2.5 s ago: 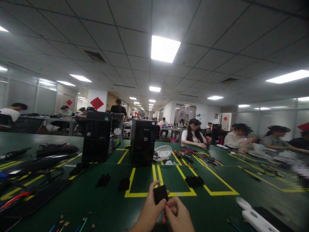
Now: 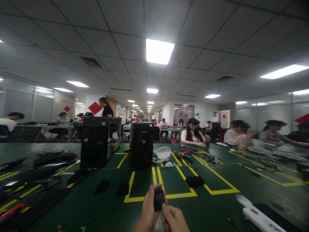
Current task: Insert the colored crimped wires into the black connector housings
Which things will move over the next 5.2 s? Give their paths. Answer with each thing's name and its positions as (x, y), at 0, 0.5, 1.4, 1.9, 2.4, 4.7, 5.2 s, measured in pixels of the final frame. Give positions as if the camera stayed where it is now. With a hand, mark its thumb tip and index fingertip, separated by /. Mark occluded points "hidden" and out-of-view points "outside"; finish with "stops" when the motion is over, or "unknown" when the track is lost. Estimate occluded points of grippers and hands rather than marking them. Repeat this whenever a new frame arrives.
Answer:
black connector housing: (159, 198) (159, 196) (159, 188) (165, 182) (167, 177) (135, 183) (134, 188)
red crimped wire: hidden (162, 209) (165, 196) (170, 192) (170, 197) (146, 224) (119, 228)
left hand: (153, 184)/(161, 185) (153, 182)/(161, 184) (157, 176)/(163, 178) (163, 170)/(170, 173) (162, 168)/(169, 170) (139, 174)/(142, 179) (137, 190)/(143, 186)
right hand: (163, 201)/(164, 220) (164, 201)/(164, 218) (165, 193)/(165, 213) (172, 192)/(170, 208) (171, 189)/(170, 205) outside/(139, 217) outside

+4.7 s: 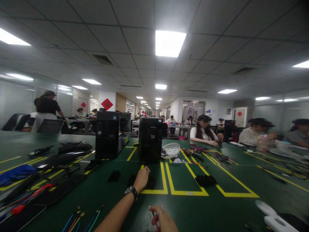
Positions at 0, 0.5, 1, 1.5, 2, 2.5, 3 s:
black connector housing: (144, 177) (143, 181) (139, 180) (134, 178) stops
black connector housing: (201, 181) (201, 181) (201, 181) (204, 180) (196, 193) (174, 192) (172, 195)
red crimped wire: (155, 218) (130, 217) hidden hidden hidden hidden (104, 222)
blue crimped wire: outside outside outside outside (269, 226) (179, 203) (172, 206)
left hand: (148, 168)/(151, 173) (147, 183)/(152, 181) (144, 178)/(148, 172) (206, 186)/(200, 177) (199, 206)/(193, 188) (183, 208)/(178, 183) (183, 206)/(177, 184)
right hand: outside/(149, 210) outside/(126, 223) (169, 226)/(158, 221) outside (255, 226)/(250, 224) (175, 194)/(174, 202) (175, 199)/(176, 209)

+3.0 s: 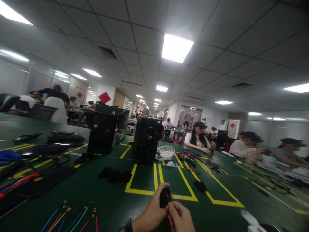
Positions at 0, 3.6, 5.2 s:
black connector housing: (165, 197) (153, 189) (137, 178)
black connector housing: (200, 186) (200, 186) (190, 206)
blue crimped wire: (168, 208) (145, 218) hidden
left hand: (174, 208)/(170, 187) (156, 168)/(156, 176) (191, 214)/(192, 192)
right hand: (167, 201)/(166, 211) (141, 230)/(142, 197) outside

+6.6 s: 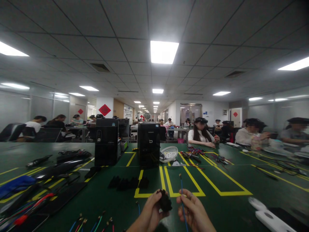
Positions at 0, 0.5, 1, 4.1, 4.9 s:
black connector housing: (165, 201) (157, 196) (157, 199) (157, 168) (154, 183)
blue crimped wire: (183, 203) (172, 212) (171, 205) (183, 185) (150, 222)
left hand: (162, 195)/(166, 192) (155, 188)/(157, 181) (157, 191)/(156, 183) (155, 153)/(159, 155) (159, 173)/(158, 171)
right hand: (180, 195)/(180, 194) (169, 209)/(172, 212) (172, 201)/(170, 210) (180, 185)/(176, 200) (158, 215)/(153, 206)

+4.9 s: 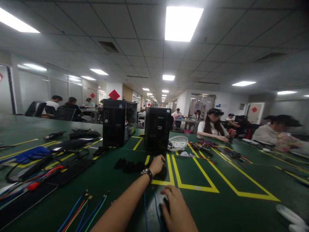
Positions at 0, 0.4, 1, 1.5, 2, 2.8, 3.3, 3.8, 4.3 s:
row of black connector housings: (127, 166) (142, 166) (167, 168) (200, 174) (207, 176) stops
black connector housing: hidden hidden hidden hidden hidden hidden hidden (181, 176) (166, 178)
red crimped wire: (110, 211) (110, 211) (110, 211) (110, 211) (110, 211) (110, 211) (110, 211) (201, 206) (214, 213)
bunch of colored crimped wires: (84, 211) (84, 211) (84, 211) (84, 211) (88, 217) outside outside (257, 230) (257, 230)
left hand: (167, 161)/(167, 159) (150, 154)/(150, 149) (157, 168)/(156, 160) (188, 168)/(186, 155) (85, 208)/(92, 189) (230, 216)/(227, 200) (185, 166)/(185, 159) (185, 183)/(184, 167) (171, 188)/(170, 174)
right hand: (166, 204)/(160, 194) (162, 176)/(159, 167) (185, 178)/(183, 168) (218, 184)/(212, 174) (145, 209)/(144, 192) (216, 215)/(210, 206) (248, 224)/(238, 210) (213, 206)/(211, 205) (227, 222)/(215, 211)

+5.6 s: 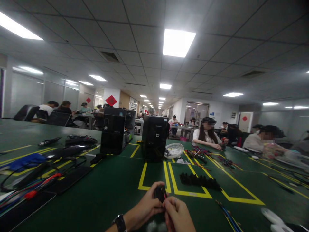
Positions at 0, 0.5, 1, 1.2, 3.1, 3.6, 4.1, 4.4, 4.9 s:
red crimped wire: (165, 196) (162, 202) (158, 201) (157, 200) hidden hidden (160, 197) (159, 199) (162, 196)
left hand: (162, 205)/(164, 184) (163, 190)/(166, 187) (160, 183)/(162, 181) (160, 182)/(162, 180) (161, 187)/(165, 190) (160, 187)/(166, 188) (159, 178)/(159, 174) (157, 176)/(161, 175) (158, 176)/(161, 175)
right hand: (164, 197)/(163, 207) (160, 205)/(159, 214) (159, 199)/(157, 212) (159, 199)/(158, 213) unknown

